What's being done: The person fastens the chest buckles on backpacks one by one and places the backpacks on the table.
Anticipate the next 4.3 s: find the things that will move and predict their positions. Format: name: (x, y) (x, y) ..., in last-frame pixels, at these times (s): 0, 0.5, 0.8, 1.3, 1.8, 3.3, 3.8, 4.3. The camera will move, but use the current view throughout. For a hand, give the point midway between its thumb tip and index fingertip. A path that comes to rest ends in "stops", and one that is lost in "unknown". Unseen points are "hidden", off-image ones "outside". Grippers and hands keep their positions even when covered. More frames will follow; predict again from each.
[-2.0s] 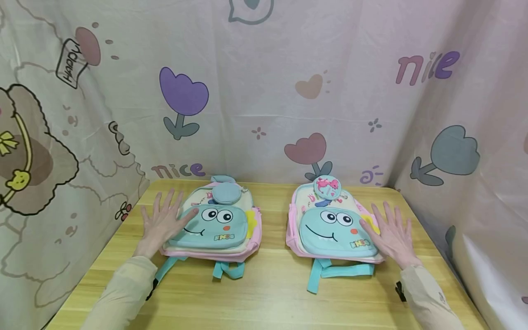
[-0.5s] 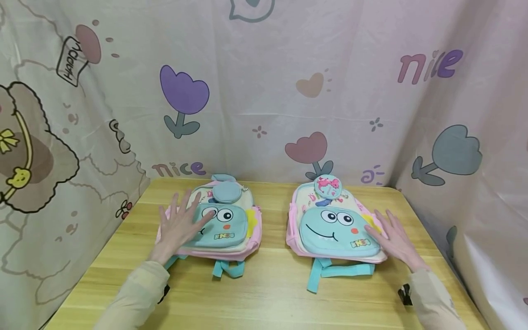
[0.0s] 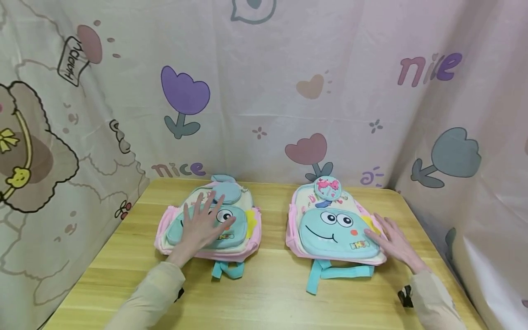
pink and teal cartoon backpack with bow pouch: (335, 226) (335, 226) (335, 226) (335, 226) (335, 226) (350, 206) (359, 199) (359, 197)
right hand: (369, 224) (367, 228) (366, 228) (367, 229) (368, 226) (387, 191) (388, 181) (377, 178)

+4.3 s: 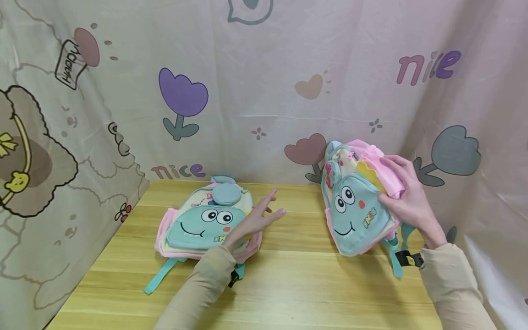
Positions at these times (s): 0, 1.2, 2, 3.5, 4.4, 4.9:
pink and teal cartoon backpack with bow pouch: (359, 197) (327, 202) (341, 217) (336, 226) stops
left hand: (276, 200) (267, 198) (263, 197) (271, 198) (317, 235) (330, 249)
right hand: (376, 178) (323, 187) (302, 216) (333, 210) (348, 225) (348, 231)

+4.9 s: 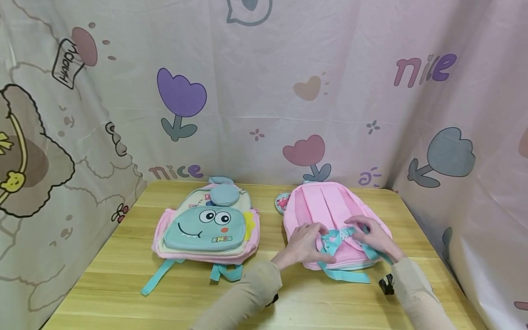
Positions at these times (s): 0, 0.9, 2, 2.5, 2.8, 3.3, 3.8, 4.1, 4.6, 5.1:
left hand: (328, 249) (314, 245) (327, 235) (329, 234) (329, 238) (326, 235) (324, 233) (324, 232) (325, 235) (325, 237)

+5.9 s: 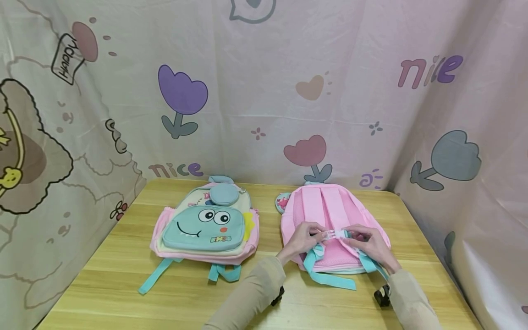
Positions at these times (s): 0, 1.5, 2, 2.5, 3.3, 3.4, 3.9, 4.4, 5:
left hand: (325, 236) (326, 241) (327, 240) (329, 242) (313, 232) (309, 228) (280, 213) (255, 216) (253, 224)
right hand: (341, 238) (337, 241) (337, 241) (337, 241) (345, 233) (347, 229) (348, 208) (335, 199) (331, 200)

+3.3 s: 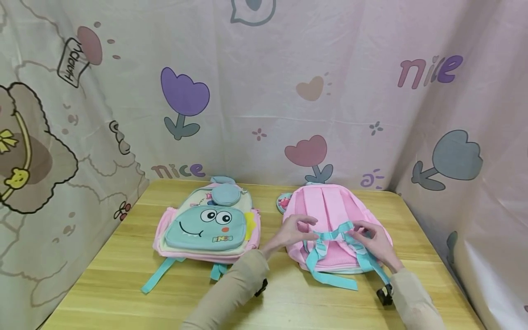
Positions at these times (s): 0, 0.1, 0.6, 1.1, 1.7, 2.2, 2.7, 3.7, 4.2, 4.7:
pink and teal cartoon backpack with plain blue pouch: (210, 224) (210, 224) (210, 224) (210, 224) (210, 224) (210, 224) (208, 219) (204, 205) (196, 198) (196, 197)
left hand: (314, 231) (309, 228) (281, 212) (256, 216) (254, 224) (248, 219) (239, 203) (205, 171) (183, 161) (164, 161)
right hand: (346, 232) (348, 228) (349, 208) (336, 198) (331, 200) (331, 201) (331, 197) (331, 195) (328, 195) (324, 194)

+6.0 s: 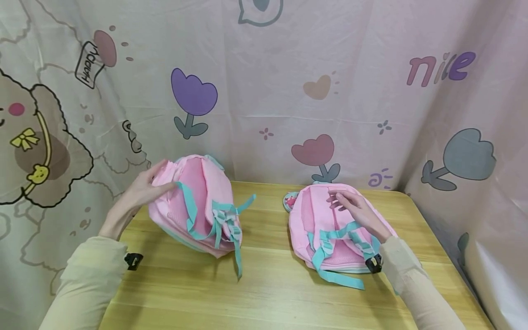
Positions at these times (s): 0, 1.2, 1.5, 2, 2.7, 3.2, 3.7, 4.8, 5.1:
pink and teal cartoon backpack with plain blue pouch: (196, 204) (227, 225) stops
left hand: (165, 171) (183, 217) (191, 209) (237, 198) (235, 219) (233, 220) (220, 215) stops
right hand: (328, 198) (306, 207) (297, 210) (279, 212) (274, 219) (270, 221) (259, 222) (232, 236) (234, 232)

